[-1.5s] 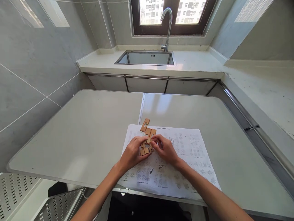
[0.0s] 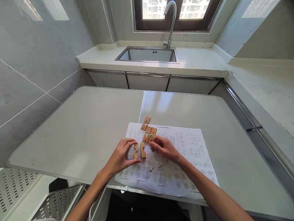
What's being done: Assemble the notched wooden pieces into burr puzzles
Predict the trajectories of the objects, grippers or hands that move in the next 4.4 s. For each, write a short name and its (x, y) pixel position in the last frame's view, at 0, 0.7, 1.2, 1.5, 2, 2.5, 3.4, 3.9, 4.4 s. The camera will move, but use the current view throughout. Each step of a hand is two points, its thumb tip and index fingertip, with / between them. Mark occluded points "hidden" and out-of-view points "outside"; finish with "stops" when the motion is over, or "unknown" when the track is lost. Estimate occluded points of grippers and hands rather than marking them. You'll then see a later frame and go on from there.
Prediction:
set of notched wooden burr blocks: (143, 148) (143, 148) (146, 141) (145, 143) (143, 147) (139, 148) (138, 147) (138, 148) (139, 150)
left hand: (140, 160)/(138, 144) (131, 139)/(140, 150) (144, 151)/(149, 151) (144, 150)/(147, 146) (143, 152)/(144, 149) (143, 153)/(142, 154) (139, 149)/(139, 149) (133, 145)/(136, 148) (133, 145)/(137, 146)
right hand: (150, 143)/(152, 146) (150, 143)/(152, 147) (153, 141)/(154, 145) (153, 142)/(151, 146) (147, 150)/(148, 147) (146, 152)/(147, 150) (145, 156)/(143, 150) (145, 158)/(144, 151) (144, 158)/(145, 154)

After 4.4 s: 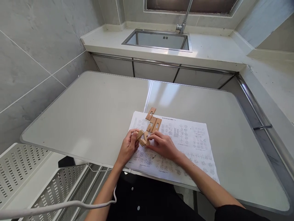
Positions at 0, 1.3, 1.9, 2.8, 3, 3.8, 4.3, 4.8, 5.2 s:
set of notched wooden burr blocks: (142, 138) (142, 137) (143, 136) (144, 141) (144, 141) (144, 140) (145, 141) (147, 143) (145, 140)
left hand: (137, 132)/(140, 134) (140, 136)/(143, 132) (137, 134)/(140, 134) (144, 140)/(143, 134) (145, 141)/(143, 134) (144, 141)/(142, 133) (149, 147)/(147, 134) (150, 149)/(149, 134) (151, 150)/(146, 133)
right hand: (146, 145)/(148, 142) (160, 135)/(153, 139) (157, 136)/(149, 131) (151, 136)/(148, 146) (151, 137)/(152, 142) (151, 140)/(148, 132) (149, 143)/(146, 133) (151, 142)/(148, 135) (154, 139)/(151, 133)

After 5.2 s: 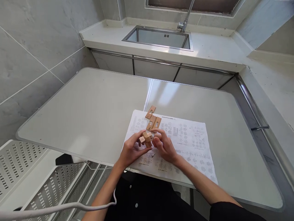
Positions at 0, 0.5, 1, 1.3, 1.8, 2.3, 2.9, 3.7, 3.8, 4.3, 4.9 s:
set of notched wooden burr blocks: (146, 139) (147, 143) (164, 125) (188, 114) (199, 118) (201, 117) stops
left hand: (151, 148)/(146, 131) (151, 152)/(149, 134) (150, 147)/(146, 130) (150, 146)/(148, 134) (150, 146)/(149, 137) (150, 145)/(149, 137) (150, 144)/(150, 138) (149, 142)/(149, 139) stops
right hand: (155, 138)/(151, 131) (152, 139)/(155, 145) (167, 125)/(167, 133) (188, 114)/(186, 119) (200, 119)/(196, 119) (199, 115)/(194, 120) (163, 124)/(161, 131) stops

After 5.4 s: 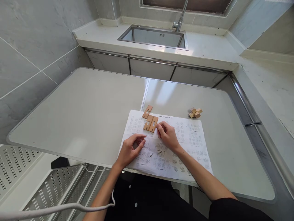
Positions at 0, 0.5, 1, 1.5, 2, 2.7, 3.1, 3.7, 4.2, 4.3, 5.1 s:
flat wooden piece with side notch: (148, 123) (148, 123) (148, 123) (148, 124) (149, 126) (148, 130) (148, 131) (146, 136) (138, 134) (140, 134) (139, 143)
flat wooden piece with centre slot: (153, 124) (153, 124) (153, 124) (152, 128) (154, 128) (155, 134) (155, 136) (155, 136) (155, 133) (155, 134) (150, 133)
left hand: (145, 141)/(146, 138) (145, 141)/(146, 138) (145, 142)/(146, 138) (145, 142)/(146, 138) (145, 142)/(147, 138) (145, 141)/(146, 139) (144, 141)/(145, 138) (144, 141)/(144, 140) (140, 136)/(140, 138) (139, 137)/(139, 137) (144, 143)/(142, 137)
right hand: (158, 124)/(157, 131) (158, 124)/(157, 131) (157, 126)/(158, 126) (149, 135)/(146, 123) (150, 134)/(149, 129) (147, 139)/(148, 130) (146, 140)/(147, 127) (144, 148)/(148, 133) (150, 135)/(151, 126) (154, 129)/(156, 126) (154, 130)/(150, 133)

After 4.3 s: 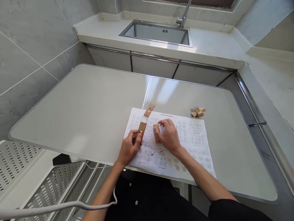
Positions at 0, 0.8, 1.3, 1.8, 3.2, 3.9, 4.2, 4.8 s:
flat wooden piece with side notch: (142, 132) (140, 141) (139, 140) (139, 139) (140, 140) (140, 139) (139, 130) (139, 132)
flat wooden piece with centre slot: (157, 133) (152, 131) (151, 129) (150, 130) (149, 132) (149, 133) (139, 131) (139, 133)
left hand: (141, 135)/(141, 135) (146, 141)/(144, 136) (145, 140)/(143, 135) (145, 139)/(143, 135) (146, 140)/(145, 137) (145, 140)/(145, 138) (139, 136)/(138, 133) (139, 136)/(138, 135)
right hand: (156, 128)/(158, 125) (156, 129)/(151, 131) (151, 136)/(149, 122) (149, 136)/(146, 122) (149, 137)/(144, 124) (146, 142)/(142, 126) (154, 123)/(156, 108) (143, 108)/(147, 103)

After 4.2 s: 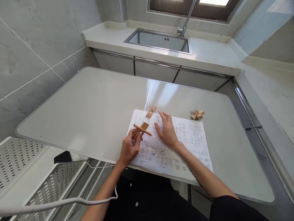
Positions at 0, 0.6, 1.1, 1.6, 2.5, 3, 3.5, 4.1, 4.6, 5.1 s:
flat wooden piece with side notch: (142, 130) (142, 131) (143, 131) (148, 136) (146, 141) (149, 142) (148, 141) stops
flat wooden piece with centre slot: (143, 130) (143, 131) (143, 131) (147, 136) (153, 137) (150, 140) stops
flat wooden piece with side notch: (151, 112) (150, 111) (151, 118) (158, 128) (153, 138) (151, 141) stops
left hand: (142, 135)/(141, 133) (142, 135)/(141, 134) (142, 136)/(142, 134) (146, 140)/(147, 137) (148, 143)/(149, 142) (148, 143)/(150, 142) (149, 144)/(151, 141) (147, 143)/(148, 141) stops
right hand: (156, 123)/(158, 110) (146, 110)/(149, 104) (148, 120)/(153, 112) (156, 138)/(159, 119) (152, 150)/(153, 129) (151, 153)/(147, 133) (151, 153)/(148, 132) (148, 153)/(147, 133) (148, 153)/(146, 135) (148, 152)/(146, 136)

